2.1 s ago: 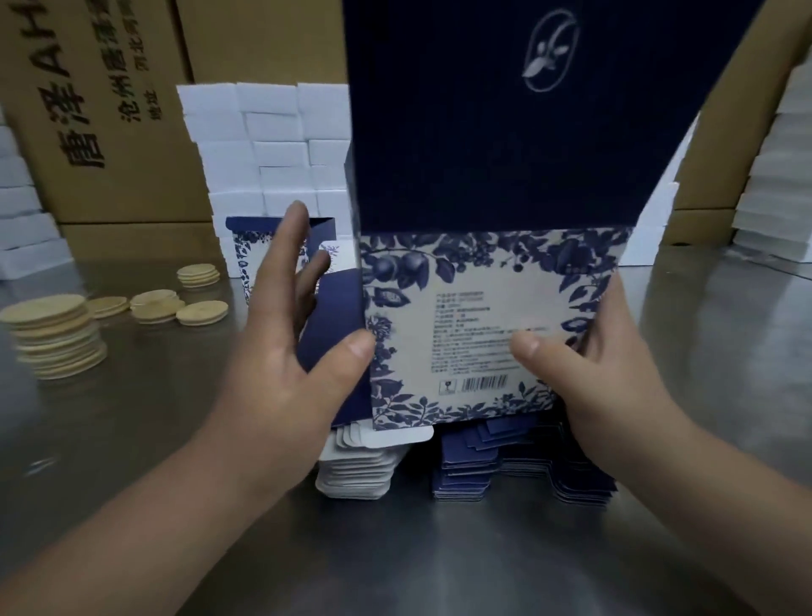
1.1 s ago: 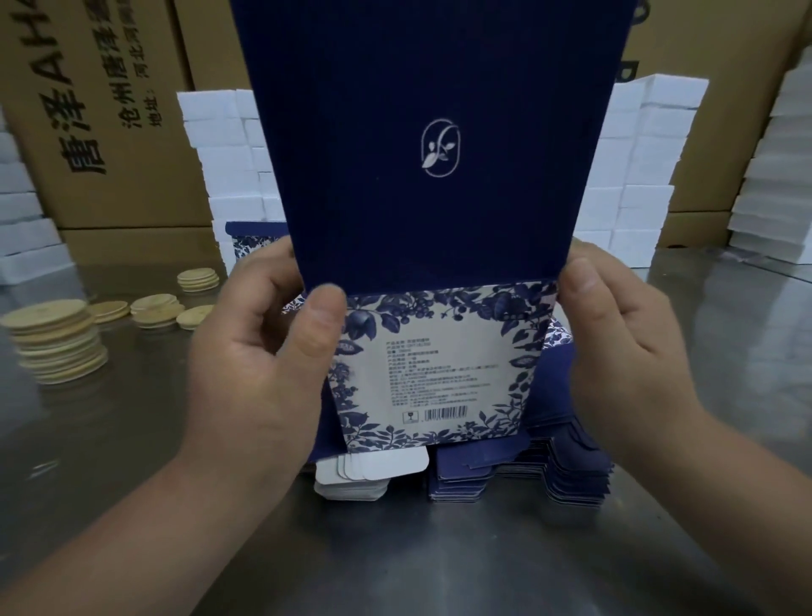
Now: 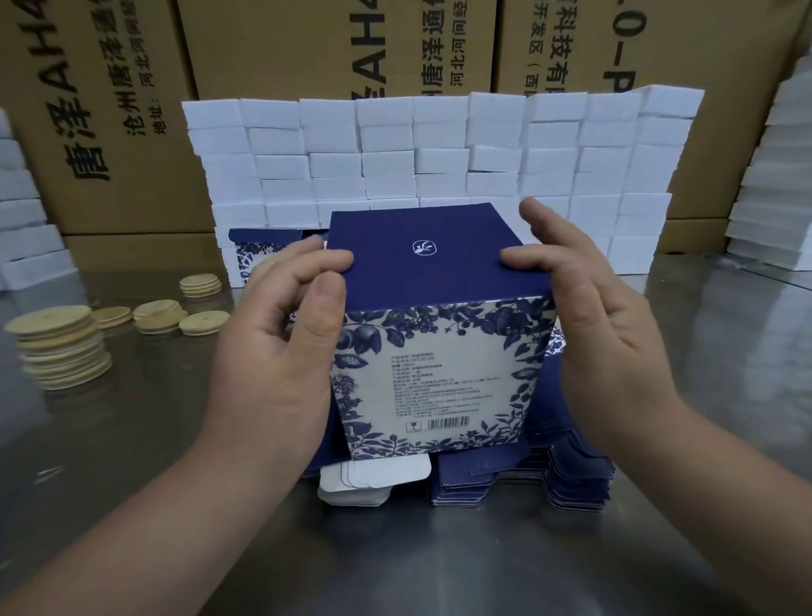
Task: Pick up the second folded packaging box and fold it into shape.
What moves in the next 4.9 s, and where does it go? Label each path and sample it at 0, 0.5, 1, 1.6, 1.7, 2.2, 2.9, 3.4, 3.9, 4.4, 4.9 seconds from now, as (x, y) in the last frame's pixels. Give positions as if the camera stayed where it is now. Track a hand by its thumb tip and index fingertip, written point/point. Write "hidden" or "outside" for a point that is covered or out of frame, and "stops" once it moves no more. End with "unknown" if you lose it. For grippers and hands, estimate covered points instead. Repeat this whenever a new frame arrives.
navy and white floral packaging box: (436, 330) (434, 336) (432, 338) (445, 332) (444, 331) (433, 321) (411, 296) (383, 308) (406, 300) (356, 288) (349, 288)
left hand: (331, 265)/(363, 252) (409, 306)/(401, 281) (429, 307)/(425, 287) (340, 282)/(371, 273) (338, 282)/(369, 269) (347, 308)/(333, 267) (338, 316)/(303, 239) (274, 285)/(356, 273) (322, 306)/(333, 292) (336, 300)/(247, 234) (408, 357)/(271, 234)
right hand: (544, 252)/(494, 250) (469, 305)/(483, 270) (439, 320)/(472, 293) (514, 282)/(481, 267) (521, 279)/(478, 261) (575, 261)/(564, 209) (506, 303)/(491, 277) (497, 346)/(477, 358) (479, 339)/(485, 303) (449, 401)/(421, 365) (428, 449)/(386, 376)

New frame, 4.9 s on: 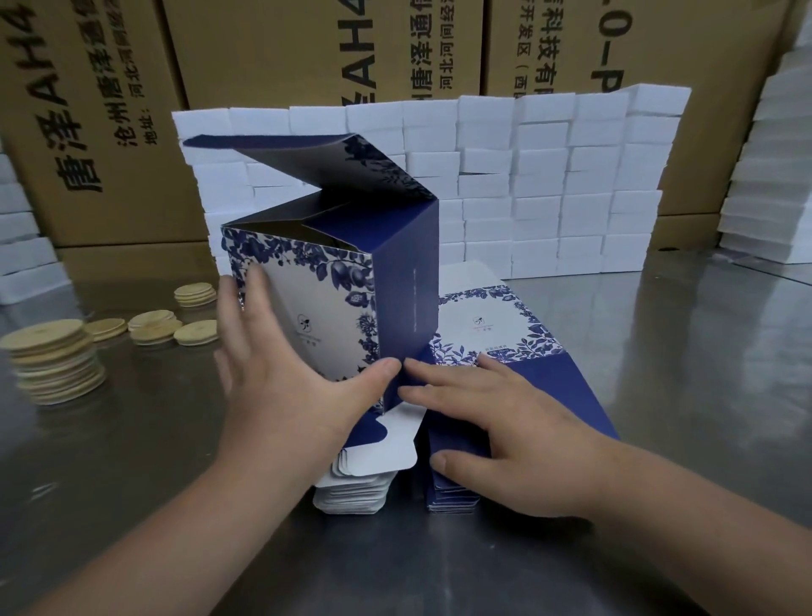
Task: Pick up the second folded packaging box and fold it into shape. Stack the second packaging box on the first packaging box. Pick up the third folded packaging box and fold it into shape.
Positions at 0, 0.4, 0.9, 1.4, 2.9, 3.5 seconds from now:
navy and white floral packaging box: (336, 298) (260, 282) (201, 320) (166, 147) (263, 202) (263, 202)
left hand: (400, 365)/(260, 245) (312, 318)/(171, 239) (258, 339)/(142, 301) (242, 173)/(87, 104) (279, 303)/(301, 314) (284, 341)/(312, 339)
right hand: (422, 455)/(379, 383) (418, 459)/(381, 396) (418, 459)/(383, 398) (420, 459)/(383, 403) (429, 452)/(385, 399) (579, 264)/(567, 264)

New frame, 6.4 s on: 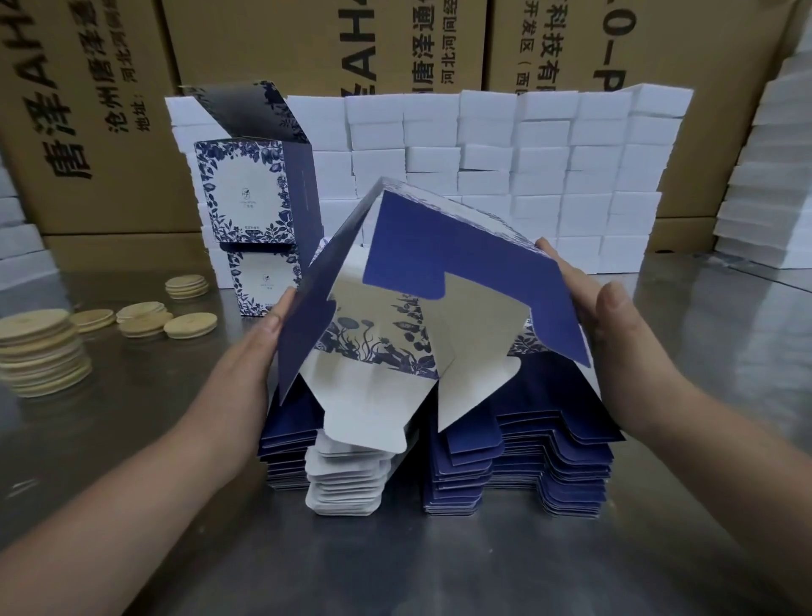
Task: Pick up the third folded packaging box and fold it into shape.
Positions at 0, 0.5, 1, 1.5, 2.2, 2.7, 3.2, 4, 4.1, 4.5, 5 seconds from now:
navy and white floral packaging box: (425, 305) (451, 293) (455, 306) (443, 306) (433, 303) (426, 303) (428, 302) (430, 304) (432, 304) (430, 304) (426, 300)
left hand: (279, 314)/(313, 290) (315, 343)/(328, 303) (345, 359)/(369, 302) (377, 419)/(339, 257) (335, 374)/(381, 298) (315, 359)/(362, 295) (364, 401)/(365, 267) (385, 427)/(401, 324) (385, 419)/(399, 300) (382, 404)/(361, 279) (341, 375)/(372, 308)

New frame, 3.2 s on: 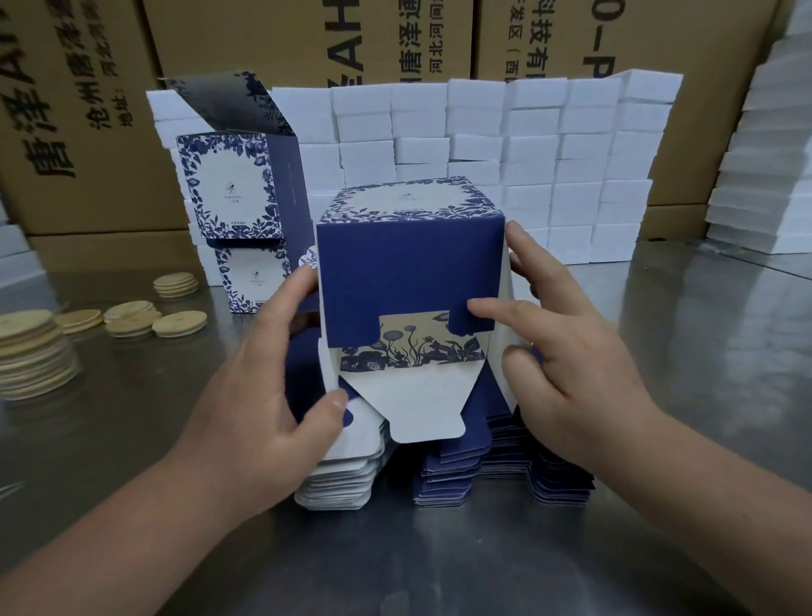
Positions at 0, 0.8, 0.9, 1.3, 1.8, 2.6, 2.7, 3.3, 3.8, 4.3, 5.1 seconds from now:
navy and white floral packaging box: (410, 292) (412, 294) (413, 294) (410, 293) (408, 290) (422, 284) (425, 284) (405, 281) (392, 274) (378, 278) (427, 286)
left hand: (347, 395)/(343, 257) (370, 420)/(384, 315) (370, 412)/(382, 291) (368, 398)/(341, 270) (328, 369)/(355, 300) (350, 373)/(353, 324) (358, 386)/(369, 328) (379, 420)/(384, 323) (388, 456)/(372, 301) (368, 429)/(372, 296) (401, 488)/(411, 306)
right hand: (517, 338)/(456, 305) (433, 421)/(436, 284) (434, 421)/(436, 285) (432, 418)/(436, 287) (494, 363)/(447, 287) (427, 428)/(455, 268) (428, 427)/(456, 266) (426, 426)/(447, 267) (446, 397)/(467, 237) (453, 367)/(464, 249) (433, 402)/(514, 208)

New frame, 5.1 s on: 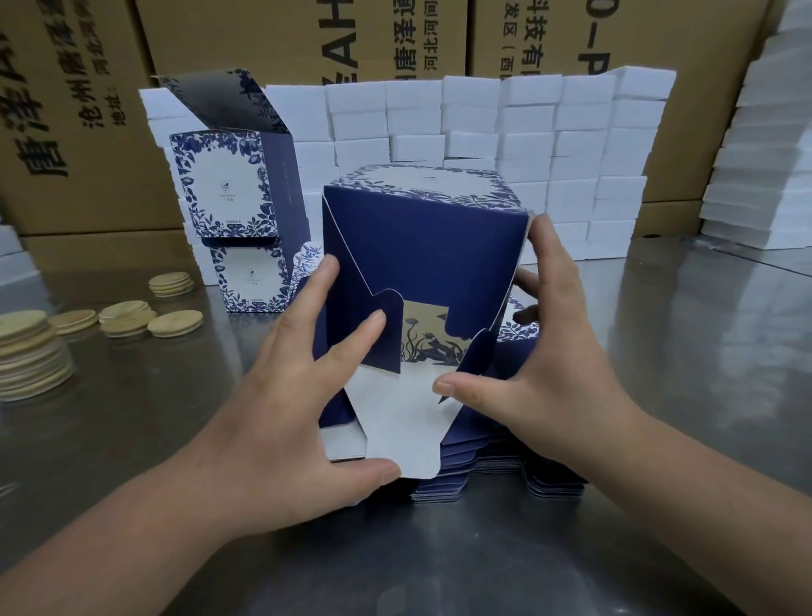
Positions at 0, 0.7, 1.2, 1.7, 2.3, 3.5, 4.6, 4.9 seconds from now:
navy and white floral packaging box: (421, 282) (429, 281) (447, 283) (431, 288) (424, 288) (420, 291) (393, 286) (405, 294)
left hand: (396, 483)/(406, 303) (402, 487)/(390, 295) (402, 484)/(397, 309) (406, 454)/(398, 318) (407, 445)/(384, 311) (402, 439)/(388, 342) (361, 367)/(336, 284) (388, 390)/(327, 271)
right hand: (428, 398)/(507, 204) (458, 361)/(504, 205) (476, 321)/(541, 203) (472, 323)/(524, 205) (449, 349)/(506, 203) (457, 340)/(507, 213) (421, 392)/(467, 233) (433, 392)/(530, 224)

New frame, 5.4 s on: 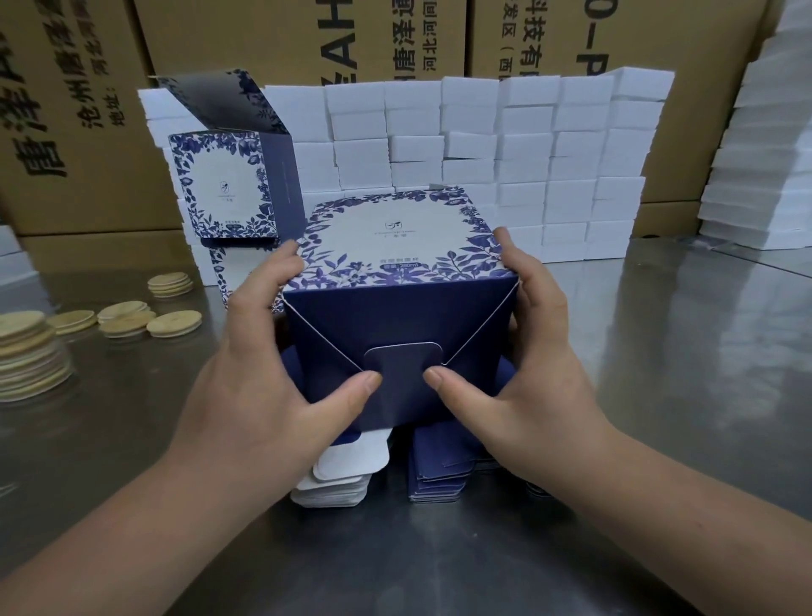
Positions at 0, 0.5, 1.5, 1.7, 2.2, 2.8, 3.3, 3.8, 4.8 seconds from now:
left hand: (404, 394)/(319, 262) (389, 395)/(317, 264) (394, 372)/(323, 261) (377, 371)/(307, 254) (384, 370)/(315, 268) (380, 358)/(317, 282) (382, 355)/(316, 277) (378, 352)/(314, 275) (382, 356)/(314, 263)
right hand: (423, 379)/(479, 236) (429, 381)/(468, 253) (429, 345)/(463, 248) (490, 315)/(503, 208) (419, 353)/(474, 231) (420, 344)/(466, 242) (423, 339)/(471, 244) stops

